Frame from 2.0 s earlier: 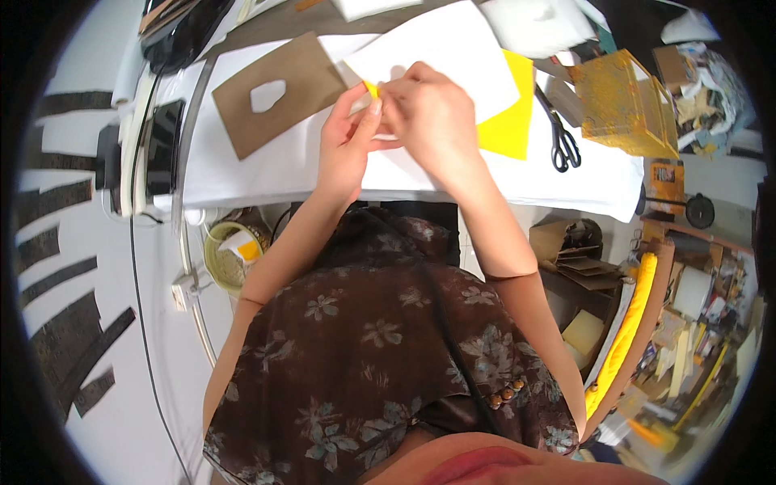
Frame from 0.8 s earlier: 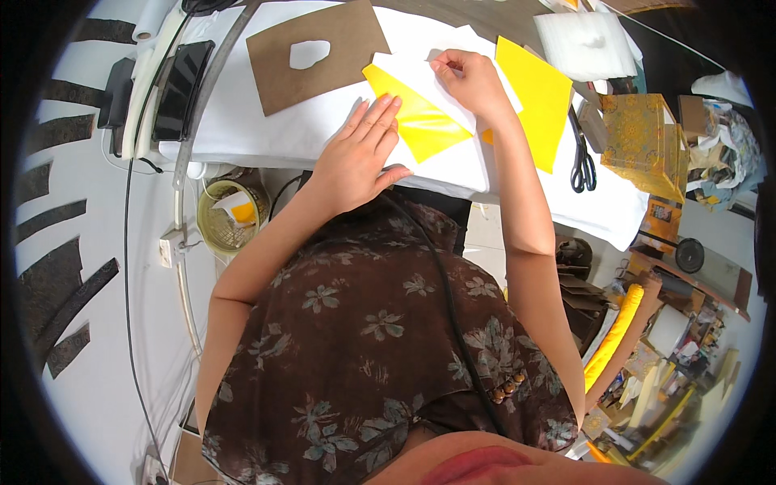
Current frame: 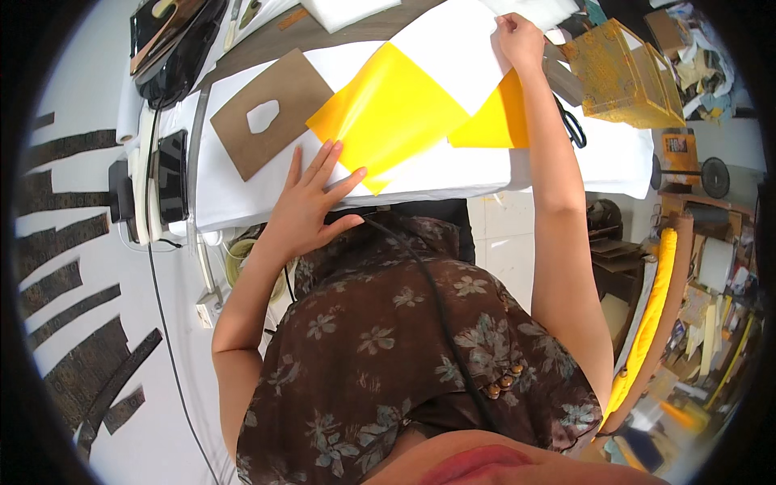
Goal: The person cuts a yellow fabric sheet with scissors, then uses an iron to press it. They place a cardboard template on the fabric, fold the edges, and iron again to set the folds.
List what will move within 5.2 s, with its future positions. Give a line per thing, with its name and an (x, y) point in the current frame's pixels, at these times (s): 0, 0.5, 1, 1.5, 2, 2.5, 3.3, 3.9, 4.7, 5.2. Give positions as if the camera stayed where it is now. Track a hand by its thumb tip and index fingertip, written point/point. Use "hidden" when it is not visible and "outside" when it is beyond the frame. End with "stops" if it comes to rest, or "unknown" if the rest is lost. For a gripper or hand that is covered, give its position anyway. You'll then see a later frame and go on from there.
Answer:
yellow fabric sheet: (386, 115) (389, 128) (371, 130) stops
white backing paper: (453, 51) (517, 67) (566, 242) (494, 232) hidden hidden hidden hidden hidden hidden
brown cardboard template with hole: (270, 113) (270, 113) (270, 113) (269, 107) (297, 47) outside (316, 14) stops
white foam block: (349, 11) (349, 11) (349, 11) (349, 11) (349, 11) outside (319, 9) stops
left hand: (357, 219)/(363, 173) (336, 224)/(346, 181) (268, 153)/(247, 124) (273, 147)/(261, 124) (272, 120)/(277, 78) outside (298, 7)/outside (302, 10)/outside (252, 7)/outside (251, 9)/outside
right hand: (497, 19)/(501, 20) (584, 61)/(585, 57) (565, 270)/(567, 269) (583, 224)/(596, 229) (350, 28)/outside (475, 11)/(474, 8) (365, 24)/(375, 28) (357, 28)/(370, 17) (360, 30)/(371, 21) (363, 30)/(371, 19)

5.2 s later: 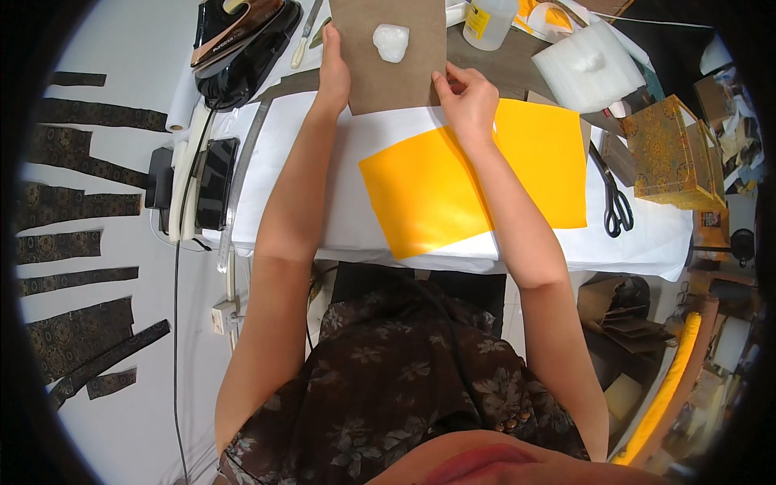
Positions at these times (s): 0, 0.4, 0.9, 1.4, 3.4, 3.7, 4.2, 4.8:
yellow fabric sheet: (424, 192) (424, 192) (424, 192) (421, 184) (400, 173) stops
brown cardboard template with hole: (390, 51) (393, 51) (391, 56) (369, 55) (397, 174) stops
white foam block: (390, 42) (394, 42) (389, 43) (365, 39) hidden hidden hidden hidden
left hand: (326, 29)/(338, 22) (377, 37)/(354, 26) (385, 44)/(340, 21) (351, 37)/(324, 19) (332, 206)/(331, 176) (331, 205)/(337, 184) (332, 205)/(335, 181) (352, 236)/(335, 198)
right hand: (436, 78)/(445, 67) (437, 77)/(446, 69) (528, 114)/(527, 106) (411, 216)/(418, 176) (470, 162)/(470, 156) (469, 168)/(471, 159) (473, 163)/(476, 155) (470, 190)/(477, 170)

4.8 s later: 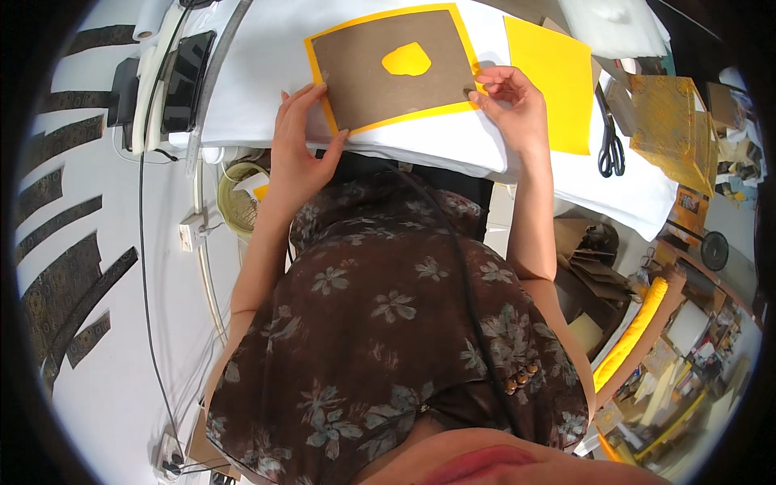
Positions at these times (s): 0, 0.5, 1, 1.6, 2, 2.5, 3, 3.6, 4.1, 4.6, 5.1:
yellow fabric sheet: (396, 67) (396, 67) (396, 67) (396, 67) (396, 67) (398, 105) (414, 129) (402, 67) (395, 63) (357, 53) (357, 53)
brown cardboard template with hole: (395, 68) (395, 68) (398, 68) (399, 68) (400, 68) (398, 108) hidden hidden hidden hidden hidden
left hand: (338, 129)/(324, 86) (337, 134)/(325, 92) (335, 133)/(325, 93) (335, 132)/(330, 94) (343, 135)/(346, 94) (329, 160)/(344, 142) (314, 111)/(316, 104) (340, 31)/outside (359, 97)/(359, 56) (369, 128)/(364, 58) (362, 116)/(363, 48)
right hand: (470, 96)/(480, 78) (465, 107)/(478, 78) (470, 102)/(481, 76) (474, 98)/(483, 76) (473, 89)/(487, 66) (449, 159)/(453, 130) (502, 120)/(505, 110) (442, 28)/(455, 21) outside unknown

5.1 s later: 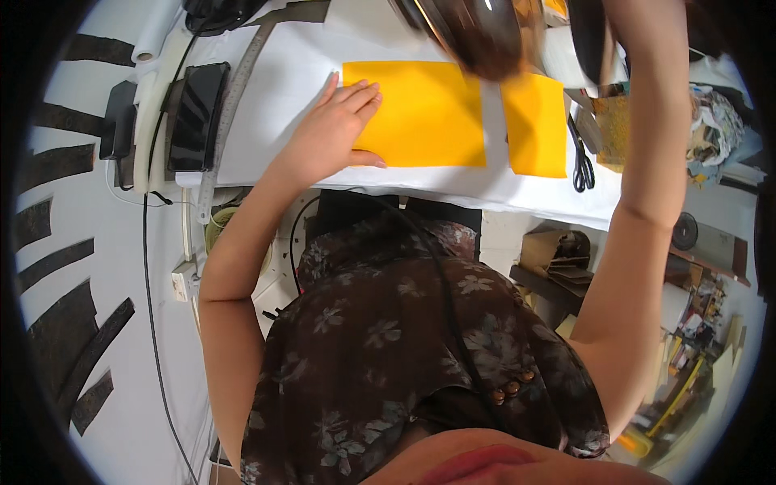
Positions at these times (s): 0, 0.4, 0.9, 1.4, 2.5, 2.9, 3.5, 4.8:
black and copper iron: (497, 30) (492, 129) (491, 134) (491, 135) (441, 136) (445, 141) (448, 88) (438, 75)

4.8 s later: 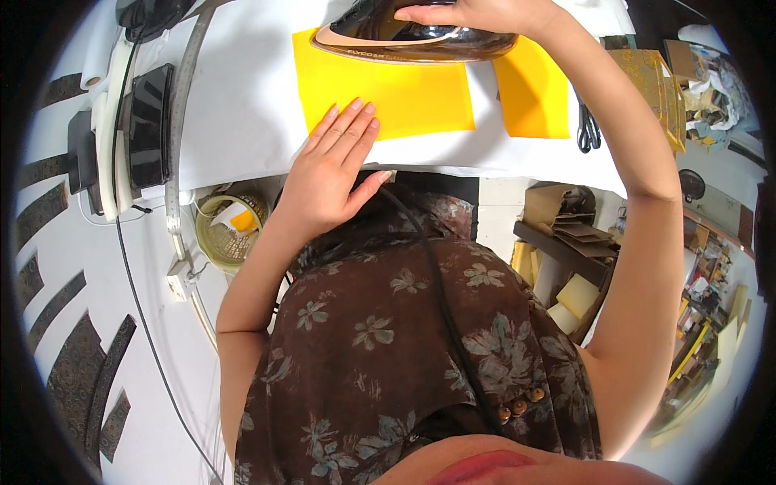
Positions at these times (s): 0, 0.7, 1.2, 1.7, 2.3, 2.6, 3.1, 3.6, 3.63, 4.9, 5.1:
black and copper iron: (412, 29) (369, 99) (338, 101) (347, 104) (350, 101) (362, 101) (364, 101) (357, 122) (357, 113) (360, 104) (365, 101)
left hand: (380, 171)/(378, 121) (306, 149)/(308, 134) (273, 133)/(274, 126) (244, 154)/(254, 128) (204, 448)/(151, 364) outside outside outside outside (175, 261)/(175, 203) (172, 251)/(172, 194)
right hand: (407, 15)/outside (358, 35)/(361, 20) (328, 29)/(332, 17) (304, 40)/(332, 21) (318, 67)/(361, 10) (335, 89)/(345, 13) (354, 90)/(340, 30) (363, 124)/(339, 70) (361, 113)/(340, 61) (354, 39)/(354, 1) (362, 35)/outside

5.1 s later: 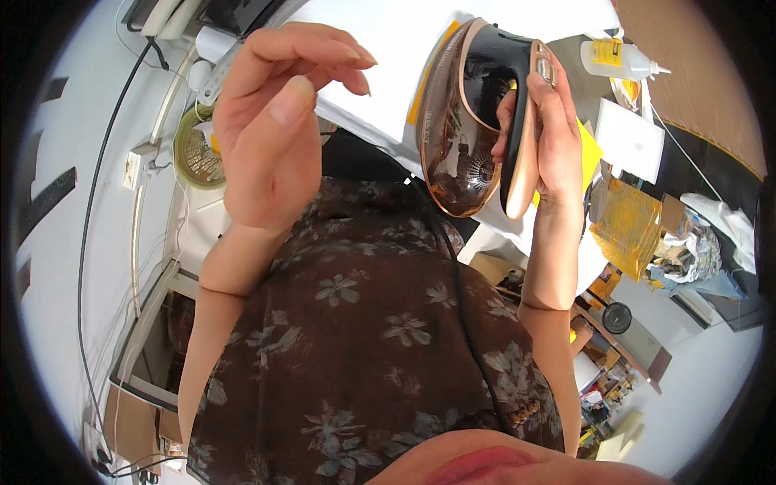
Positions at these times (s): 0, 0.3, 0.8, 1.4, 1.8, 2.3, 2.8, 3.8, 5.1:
white foam block: hidden hidden hidden hidden hidden hidden hidden outside (627, 31)
black and copper iron: (479, 116) (483, 116) (478, 118) (473, 120) (518, 81) (529, 79) (544, 93) (518, 121) (528, 128)
left hand: (282, 105)/(334, 49) (262, 111)/(329, 60) (258, 106)/(329, 58) (275, 99)/(338, 51) (426, 122)/(441, 95) (438, 156)/(459, 119) (433, 145)/(451, 112) unknown
right hand: (533, 78)/(535, 49) (538, 78)/(534, 50) (535, 75)/(533, 49) (519, 75)/(529, 49) (542, 72)/(542, 31) (544, 61)/(570, 59) (560, 88)/(581, 84) (525, 141)/(548, 121) (518, 145)/(545, 122)

